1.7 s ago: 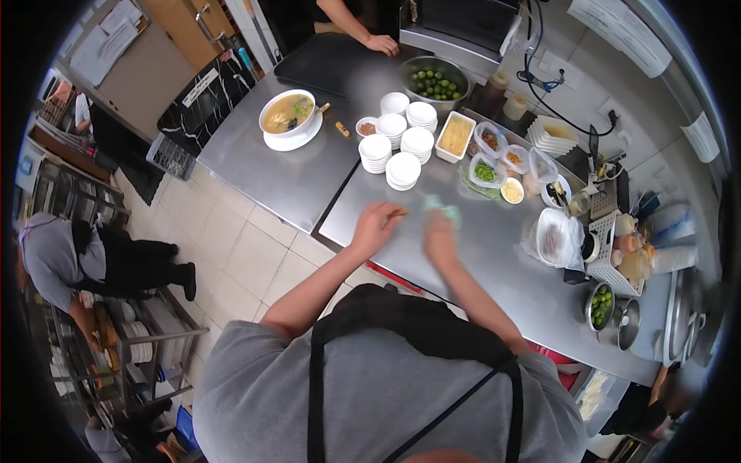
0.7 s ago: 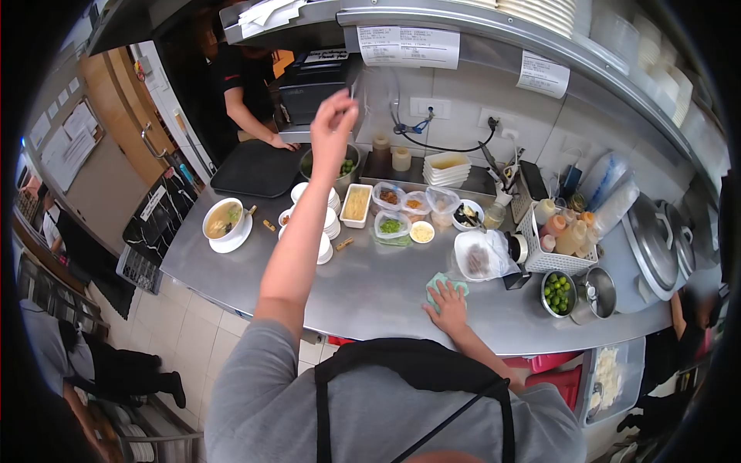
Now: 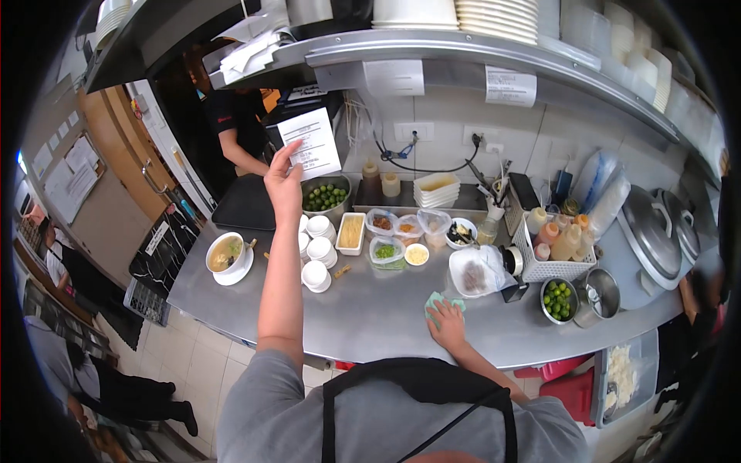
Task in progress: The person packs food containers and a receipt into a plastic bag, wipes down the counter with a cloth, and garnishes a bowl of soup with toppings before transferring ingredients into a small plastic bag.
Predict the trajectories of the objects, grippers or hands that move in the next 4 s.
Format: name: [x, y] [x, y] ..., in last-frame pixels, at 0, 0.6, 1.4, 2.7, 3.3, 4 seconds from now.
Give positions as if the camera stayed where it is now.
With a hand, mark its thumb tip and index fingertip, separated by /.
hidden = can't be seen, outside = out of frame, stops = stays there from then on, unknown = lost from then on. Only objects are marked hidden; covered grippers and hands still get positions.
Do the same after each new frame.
green cleaning cloth: [443, 307] [443, 307] [450, 309] [445, 318] [445, 318] [421, 288]
white paper receipt: [310, 142] outside hidden hidden hidden hidden
white paper receipt: [395, 78] [395, 78] [395, 78] [362, 87] [349, 81] [349, 81]
white paper receipt: [511, 87] [511, 87] [511, 87] [497, 99] [399, 78] hidden
left hand: [300, 165]/[301, 142] outside [401, 113]/[395, 101] [339, 95]/[339, 76] [321, 136]/[319, 121] [297, 425]/[302, 422]
right hand: [430, 321]/[430, 310] [430, 322]/[431, 309] [432, 322]/[433, 310] [498, 126]/[498, 105] [422, 100]/[420, 84] [412, 309]/[415, 291]

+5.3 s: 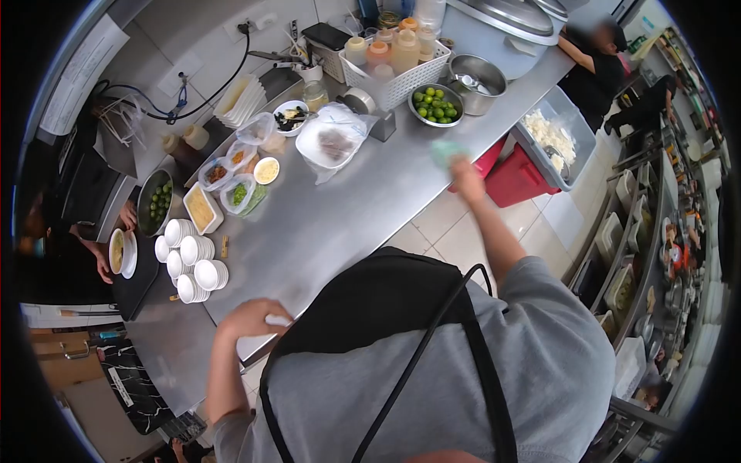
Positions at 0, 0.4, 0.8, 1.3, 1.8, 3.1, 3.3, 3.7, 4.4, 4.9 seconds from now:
green cleaning cloth: [448, 155] [464, 143] [318, 215] [260, 276] [387, 162] [406, 165] stops
stack of white rectangular containers: [240, 101] [240, 101] [240, 101] [240, 101] [240, 101] [258, 84] [270, 84] [264, 231] [238, 250] [233, 256]
small glass jar: [316, 95] [316, 95] [316, 95] [316, 95] [316, 95] hidden hidden hidden [314, 93] [290, 96]
left hand: [286, 332]/[289, 321] [257, 374]/[266, 347] [272, 417]/[273, 410] [242, 303]/[240, 290] [250, 235]/[241, 228] [266, 267]/[257, 260] [266, 268]/[256, 261] [244, 264]/[236, 257] [232, 260]/[220, 258] [229, 258]/[213, 261]
right hand: [457, 176]/[454, 168] [467, 137]/[473, 131] [335, 233]/[322, 213] [282, 288]/[263, 282] [389, 187]/[381, 169] [266, 69]/[262, 71] [282, 69]/[277, 71] [263, 212]/[260, 211] [306, 101]/[310, 73] [295, 96]/[292, 68]

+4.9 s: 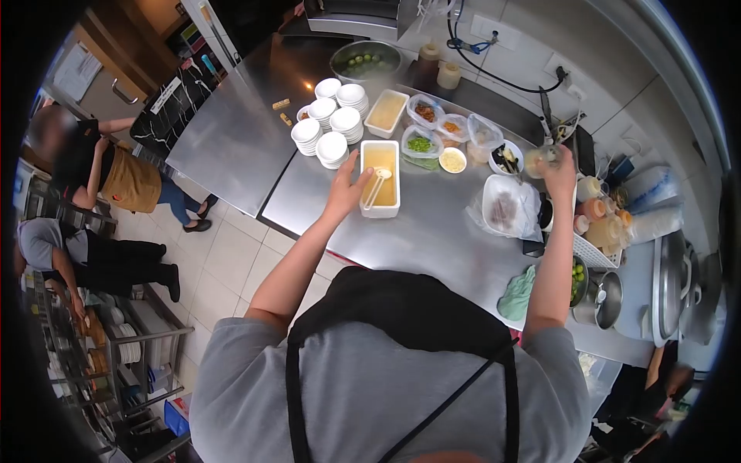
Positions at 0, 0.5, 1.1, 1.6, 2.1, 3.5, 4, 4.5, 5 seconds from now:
small glass jar: [538, 162] [433, 213] [434, 215] [450, 206] [442, 213] stops
small clear plastic bag: hidden hidden hidden hidden hidden [659, 165] [503, 134] [477, 169] [443, 173]
left hand: [369, 170]/[355, 153] [349, 162]/[338, 144] [324, 151]/[313, 148] [307, 141]/[304, 139] [311, 143]/[308, 139] [467, 195]/[476, 152] [480, 169]/[484, 161] [440, 178]/[444, 181] [421, 146]/[430, 135]
right hand: [536, 163]/[556, 147] [425, 229]/[446, 189] [425, 228]/[448, 201] [434, 218]/[468, 193] [429, 225]/[456, 201] [681, 174]/[677, 166] [539, 185]/[544, 164] [500, 179]/[510, 159] [465, 196]/[470, 178]

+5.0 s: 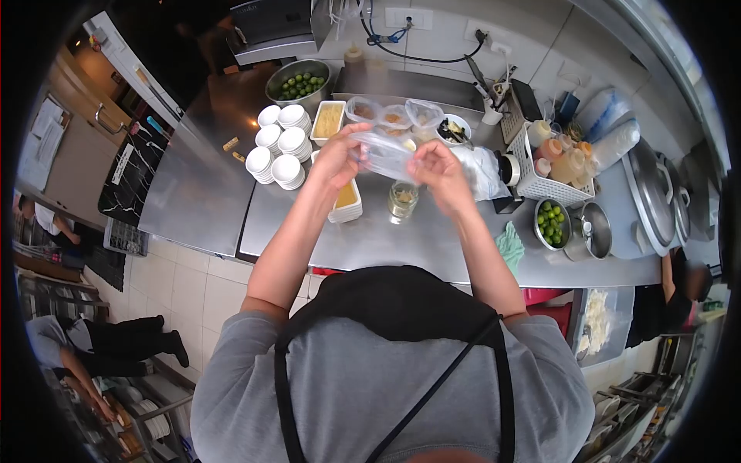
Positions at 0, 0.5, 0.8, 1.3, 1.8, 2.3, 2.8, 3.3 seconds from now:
small glass jar: [403, 200] [403, 200] [402, 202] [447, 222] [404, 220] [406, 213] [428, 195] [446, 191]
small clear plastic bag: [388, 155] [381, 141] [393, 166] [417, 219] [400, 227] [403, 223] [417, 212] [417, 207]
left hand: [361, 138]/[367, 126] [349, 150]/[357, 139] [361, 171]/[366, 163] [393, 225]/[403, 207] [401, 242]/[394, 209] [410, 238]/[402, 202] [403, 234]/[394, 193] [412, 226]/[396, 182]
right hand: [414, 169]/[414, 151] [417, 186]/[429, 143] [396, 215]/[413, 184] [447, 237]/[450, 201] [399, 233]/[403, 190] [408, 228]/[409, 192] [414, 209]/[429, 184] [464, 182]/[452, 185]

